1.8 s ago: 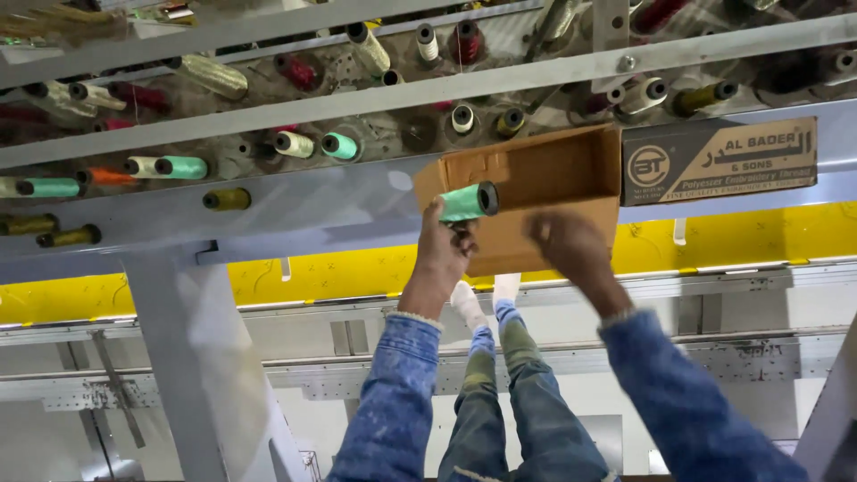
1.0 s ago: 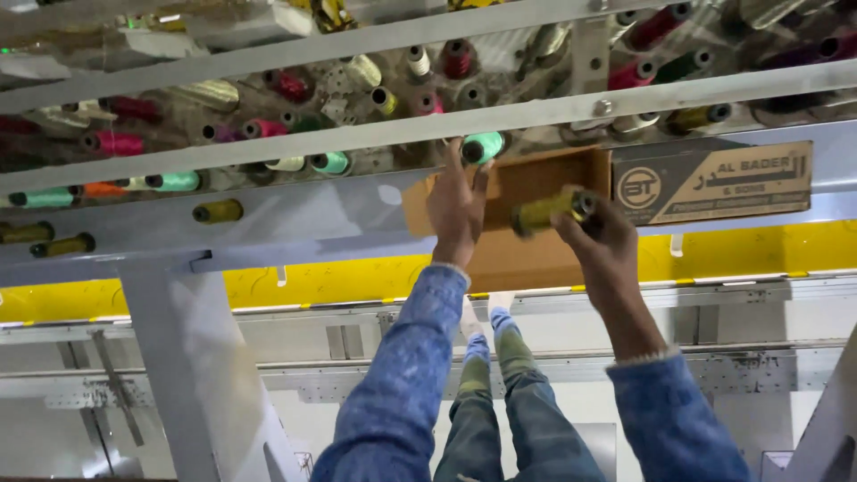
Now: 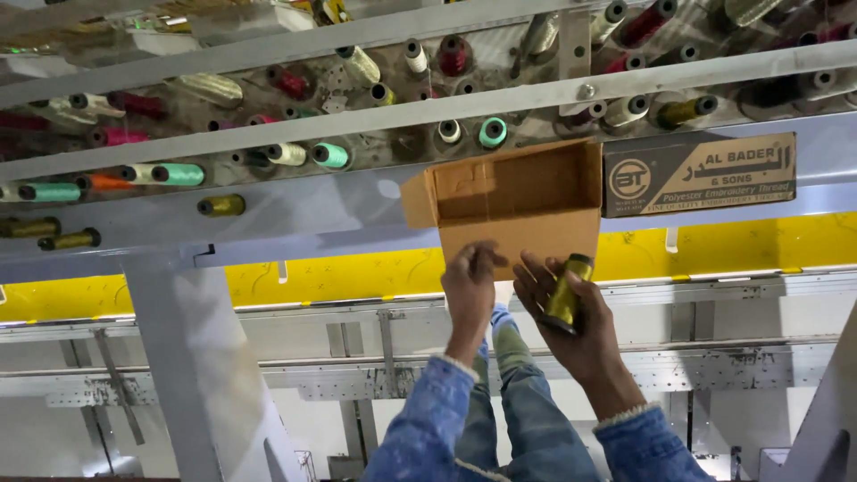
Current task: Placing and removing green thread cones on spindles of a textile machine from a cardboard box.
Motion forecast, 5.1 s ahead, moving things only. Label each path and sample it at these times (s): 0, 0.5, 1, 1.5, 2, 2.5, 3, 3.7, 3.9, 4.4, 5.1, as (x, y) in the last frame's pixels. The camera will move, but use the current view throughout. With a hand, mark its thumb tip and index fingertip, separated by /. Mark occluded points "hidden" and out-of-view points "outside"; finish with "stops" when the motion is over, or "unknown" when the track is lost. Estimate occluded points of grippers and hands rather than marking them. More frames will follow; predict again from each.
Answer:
gold thread cone: (568, 292) (559, 311) (586, 251) (483, 205) (546, 252) (643, 287) (587, 305) (523, 301) (506, 337) (499, 292) (371, 197)
left hand: (489, 247)/(494, 248) (497, 257)/(511, 265) (477, 242)/(479, 236) (492, 244)/(495, 239) (468, 238)/(480, 230) (414, 253)/(426, 254) (399, 246)/(409, 248) (517, 273)/(497, 288) (480, 248)/(468, 249) (475, 276)/(467, 264) (380, 200)/(355, 188)
right hand: (573, 276)/(552, 266) (552, 301)/(546, 291) (609, 274)/(606, 241) (503, 202)/(507, 165) (562, 261)/(568, 241) (625, 293)/(639, 273) (575, 323)/(582, 301) (501, 313)/(500, 295) (488, 363)/(494, 343) (488, 311)/(491, 267) (543, 288)/(549, 275)

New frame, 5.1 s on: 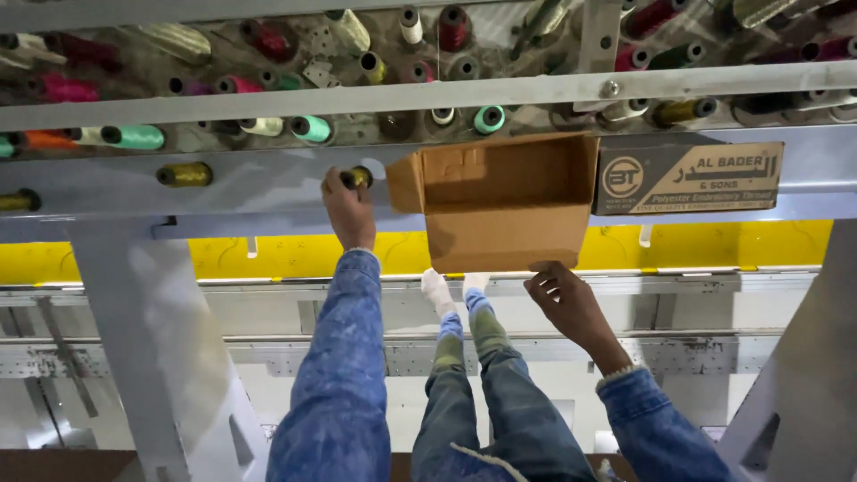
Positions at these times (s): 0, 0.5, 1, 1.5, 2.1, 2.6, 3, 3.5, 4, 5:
empty brown cardboard box: (505, 201) (502, 207) (424, 335) (204, 351) (114, 323) stops
left hand: (364, 182)/(338, 167) (428, 212)/(410, 208) (346, 338)/(332, 329) (143, 372)/(132, 378) (235, 459)/(233, 462) (238, 388)/(238, 390) (335, 298)/(333, 300) (602, 202)/(616, 160) (616, 217)/(623, 139) (634, 212)/(654, 144)
right hand: (530, 285)/(536, 272) (531, 255)/(536, 237) (493, 281)/(505, 270) (281, 289)/(295, 276) (179, 294)/(195, 289) (272, 301)/(285, 300) (478, 247)/(479, 251) (716, 191)/(766, 189) (768, 181)/(768, 190) (792, 180)/(773, 178)

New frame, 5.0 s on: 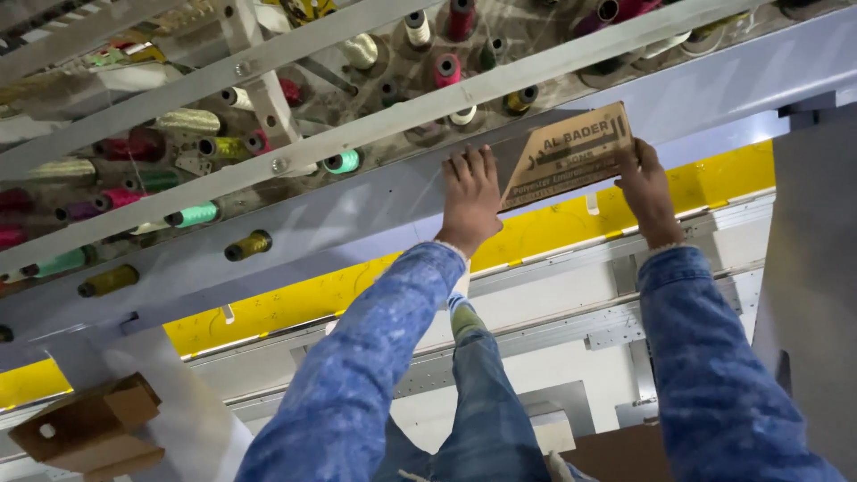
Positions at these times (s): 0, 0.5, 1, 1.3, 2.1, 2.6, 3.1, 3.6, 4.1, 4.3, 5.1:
printed cardboard box of green cones: (542, 159) (554, 155) (543, 187) (542, 205) (550, 220) (468, 202) (497, 188) (480, 201) (509, 188) (518, 182) (526, 181)
left hand: (492, 216)/(481, 150) (481, 151)/(463, 142) (451, 228)/(450, 228) (452, 244)/(434, 228) (506, 229)/(509, 230) (442, 239)/(454, 230) (451, 220)/(456, 231) (396, 240)/(365, 238) (428, 206)/(429, 212) (436, 201)/(433, 205) (564, 212)/(554, 163)
right hand: (626, 146)/(627, 142) (615, 160)/(640, 139) (578, 207)/(585, 185) (594, 208)/(594, 184) (550, 184)/(547, 176) (533, 200)/(571, 166) (598, 159)/(605, 156) (562, 168)/(566, 159) (591, 155)/(592, 143) (602, 140)/(609, 126) (585, 172)/(587, 159)

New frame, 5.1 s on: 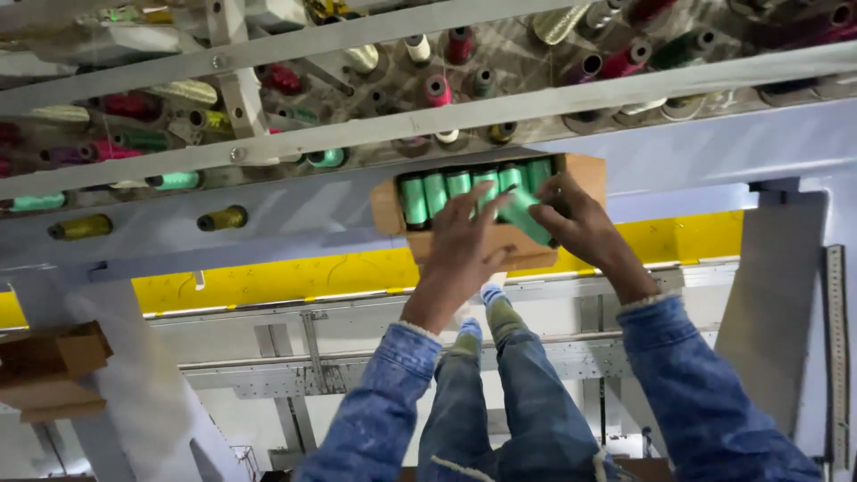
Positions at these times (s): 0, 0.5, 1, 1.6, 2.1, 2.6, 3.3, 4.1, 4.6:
mint green thread cone: (525, 214) (479, 216) (460, 220) (461, 225) (465, 220) (472, 241) (455, 199) (500, 124) (507, 135)
gold thread cone: (502, 131) (502, 131) (502, 131) (502, 131) (502, 131) (502, 131) (502, 131) (609, 218) (589, 260)
left hand: (506, 245)/(500, 199) (468, 222)/(473, 209) (465, 233)/(460, 208) (469, 228)/(448, 212) (463, 226)/(462, 225) (468, 236)/(472, 228) (448, 203)/(455, 212) (509, 136)/(482, 117) (493, 153)/(491, 156)
right hand: (537, 211)/(544, 199) (484, 264)/(489, 253) (506, 245)/(508, 233) (495, 245)/(500, 235) (532, 235)/(522, 232) (588, 216)/(583, 220) (535, 158)/(544, 150) (644, 215)/(622, 196) (586, 257)/(581, 238)

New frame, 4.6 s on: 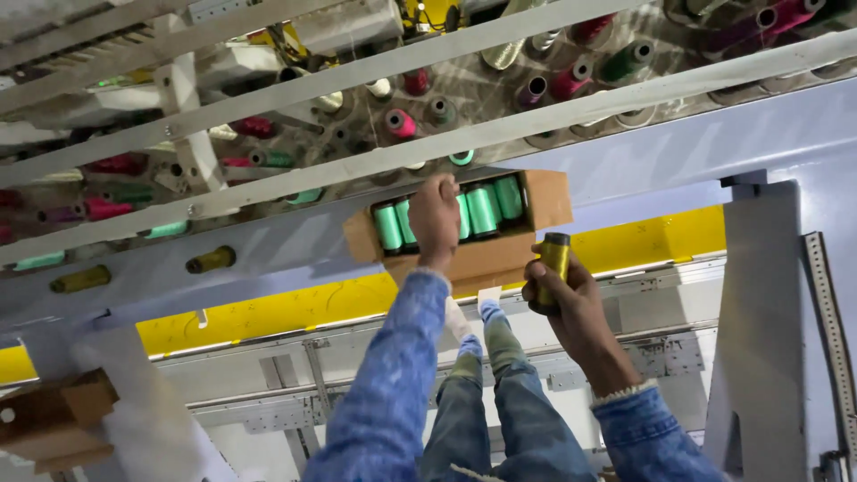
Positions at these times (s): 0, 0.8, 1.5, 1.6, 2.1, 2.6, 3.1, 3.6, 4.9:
gold thread cone: (550, 270) (561, 328) (456, 220) (468, 212) (458, 233) (550, 272) (621, 300) (537, 334) (548, 161)
left hand: (451, 176)/(451, 179) (455, 265)/(465, 268) (448, 262)/(448, 253) (448, 263)/(448, 249) (444, 255)/(455, 255) (422, 257)/(432, 254) (366, 264)/(376, 263) (460, 279)/(480, 283) (351, 254)/(320, 250)
right hand: (541, 268)/(537, 250) (562, 326)/(541, 305) (458, 227)/(460, 204) (452, 228)/(454, 193) (483, 259)/(484, 249) (605, 262)/(581, 246) (589, 299)/(597, 282) (510, 340)/(514, 322) (543, 169)/(555, 143)

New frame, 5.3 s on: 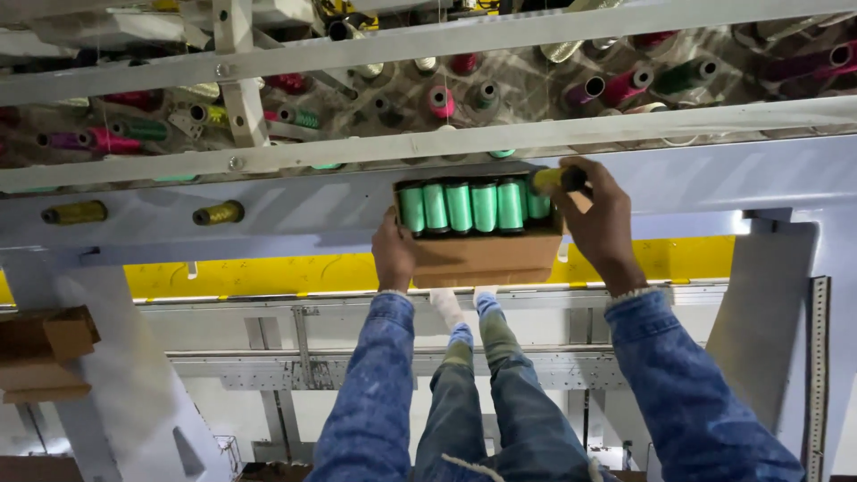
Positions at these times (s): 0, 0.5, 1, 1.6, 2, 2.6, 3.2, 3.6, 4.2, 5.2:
printed cardboard box of green cones: (478, 222) (560, 218) (603, 212) (593, 214) (602, 215) (766, 192) (854, 184) stops
gold thread cone: (556, 179) (516, 207) (446, 194) stops
mint green thread cone: hidden hidden hidden (632, 192) (632, 192) (632, 192) (632, 192) outside (665, 221) (624, 173)
left hand: (401, 224)/(395, 204) (478, 230)/(470, 211) (514, 242)/(502, 227) (519, 229)/(510, 214) (528, 229)/(517, 212) (678, 209)/(660, 204) (754, 199)/(733, 192) (751, 195)/(729, 194) (743, 215)/(738, 217) (710, 183)/(674, 159)
right hand: (551, 188)/(564, 160) (511, 222)/(522, 189) (447, 208)/(441, 190) (691, 201)/(716, 185) (702, 201)/(700, 197) outside outside outside (852, 226)/(838, 203) (776, 139)/(784, 137)

